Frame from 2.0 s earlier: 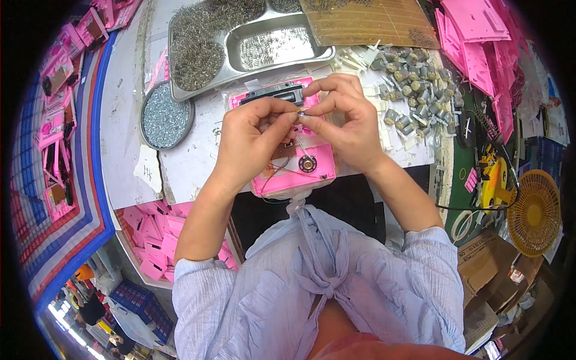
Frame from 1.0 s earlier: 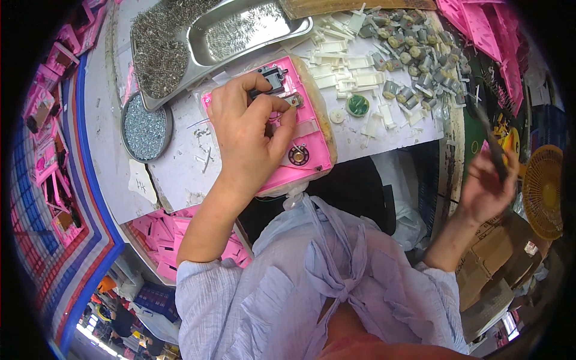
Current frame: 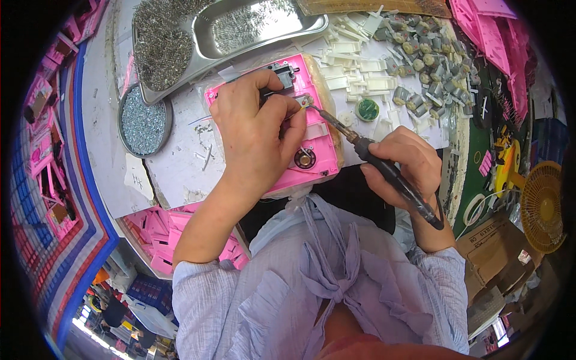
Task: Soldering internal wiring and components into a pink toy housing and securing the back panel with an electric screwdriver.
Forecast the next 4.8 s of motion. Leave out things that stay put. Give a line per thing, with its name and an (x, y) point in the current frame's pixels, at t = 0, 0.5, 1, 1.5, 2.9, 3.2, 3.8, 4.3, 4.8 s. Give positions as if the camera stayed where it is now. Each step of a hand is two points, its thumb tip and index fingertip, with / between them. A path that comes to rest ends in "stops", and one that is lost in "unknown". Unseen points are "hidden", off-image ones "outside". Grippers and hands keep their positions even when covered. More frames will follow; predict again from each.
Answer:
black soldering iron: (378, 160) (377, 162) (399, 155) (409, 147) (391, 135) (395, 137) (400, 137) (359, 126) (243, 76)
left hand: (294, 114)/(292, 108) (293, 115)/(292, 107) (296, 116)/(290, 111) (294, 118)/(289, 112) (297, 107)/(294, 100) (297, 109)/(294, 102) (235, 136)/(220, 115) (240, 113)/(229, 111) (254, 104)/(253, 100)
right hand: (363, 162)/(375, 145) (359, 160)/(369, 143) (380, 161)/(397, 143) (382, 160)/(399, 143) (370, 149)/(381, 128) (372, 150)/(385, 128) (380, 141)/(397, 119) (355, 134)/(372, 95) (260, 95)/(243, 38)

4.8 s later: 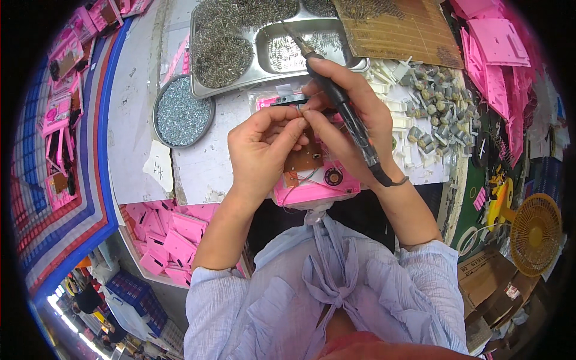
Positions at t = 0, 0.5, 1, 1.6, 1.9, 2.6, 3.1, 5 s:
black soldering iron: (337, 96) (349, 109) (381, 132) (371, 169) (369, 167) (375, 167) (370, 163) (400, 146)
left hand: (300, 121)/(298, 117) (296, 125)/(292, 120) (301, 130)/(294, 127) (299, 129)/(293, 126) (299, 129)/(294, 125) (296, 127)/(291, 124) (298, 126)/(292, 123) (326, 158)/(328, 151)
right hand: (311, 115)/(314, 64) (328, 124)/(330, 86) (352, 144)/(365, 116) (359, 167)/(361, 154) (359, 163)/(359, 152) (364, 165)/(361, 155) (361, 159)/(355, 148) (374, 163)/(387, 128)

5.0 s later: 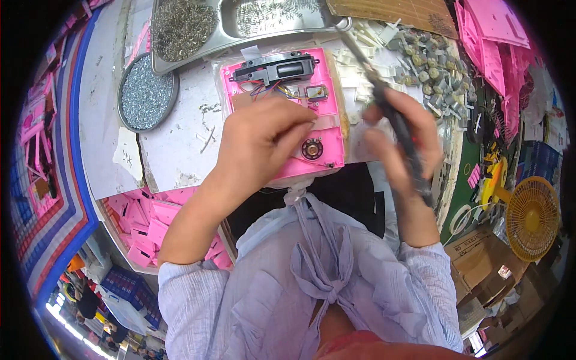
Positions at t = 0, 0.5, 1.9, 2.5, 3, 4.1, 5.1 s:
black soldering iron: (392, 112) (342, 97) (386, 166) (400, 167) (392, 167) (445, 175) (505, 141)
left hand: (305, 128)/(306, 120) (303, 114)/(299, 110) (295, 140)/(303, 129) (296, 140)/(304, 130) (299, 141)/(306, 132) (299, 141)/(303, 133) (282, 154)/(297, 133)
right hand: (361, 133)/(376, 92) (320, 113)/(329, 71) (373, 170)/(370, 154) (391, 173)/(389, 154) (381, 173)/(379, 156) (446, 179)/(447, 157) (407, 138)/(413, 126)

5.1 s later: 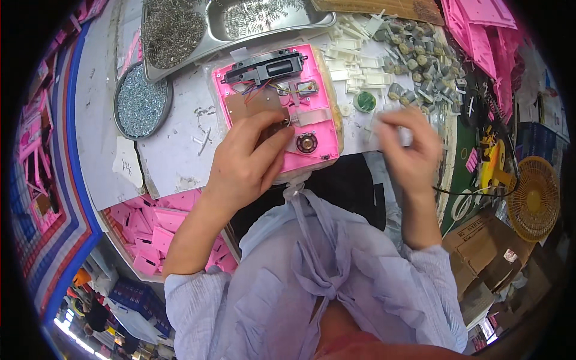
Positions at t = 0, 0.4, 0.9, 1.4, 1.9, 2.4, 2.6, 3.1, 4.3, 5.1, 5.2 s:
pink plastic back panel: hidden hidden hidden hidden hidden (476, 12) (502, 27) (401, 38) (282, 108) (279, 113) (280, 112)
left hand: (278, 151)/(290, 129) (281, 147)/(293, 128) (292, 104)/(300, 84) (297, 96)/(300, 80) (289, 80)/(287, 70) (294, 68)/(295, 45) (293, 74)/(289, 45) (296, 112)/(299, 86) (263, 125)/(224, 78) (262, 171)/(238, 124) (264, 180)/(238, 123)
right hand: (401, 125)/(406, 113) (318, 89)/(331, 84) (320, 83)/(333, 83) (325, 82)/(332, 80) (437, 36)/(441, 34) (491, 22)/(496, 30) (501, 51)/(500, 46) (451, 74)/(428, 55) (327, 118)/(326, 81) (330, 133)/(307, 97) (331, 134)/(308, 96)

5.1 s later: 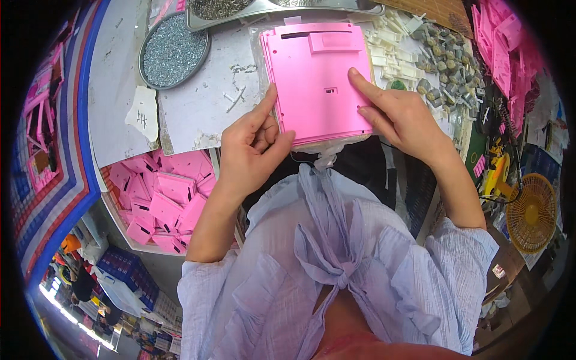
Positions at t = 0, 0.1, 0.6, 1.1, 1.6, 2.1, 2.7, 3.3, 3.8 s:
pink plastic back panel: (319, 84) (320, 83) (322, 84) (317, 71) (323, 68) (323, 83) (324, 84) (321, 78) (318, 80)
small white tape strip: (292, 21) (292, 21) (292, 21) (292, 21) (292, 21) (292, 21) (289, 19) outside outside
left hand: (291, 138)/(274, 87) (291, 146)/(276, 86) (292, 153)/(288, 94) (298, 150)/(263, 94) (301, 149)/(269, 98) (302, 143)/(296, 108) (307, 141)/(315, 109) (302, 143)/(317, 103) (294, 142)/(308, 102)
right hand: (363, 111)/(349, 73) (363, 113)/(350, 72) (365, 112)/(350, 73) (328, 127)/(306, 93) (314, 139)/(292, 124) (313, 127)/(284, 84) (290, 7)/(289, 1) (368, 104)/(358, 65) (386, 76)/(370, 54)

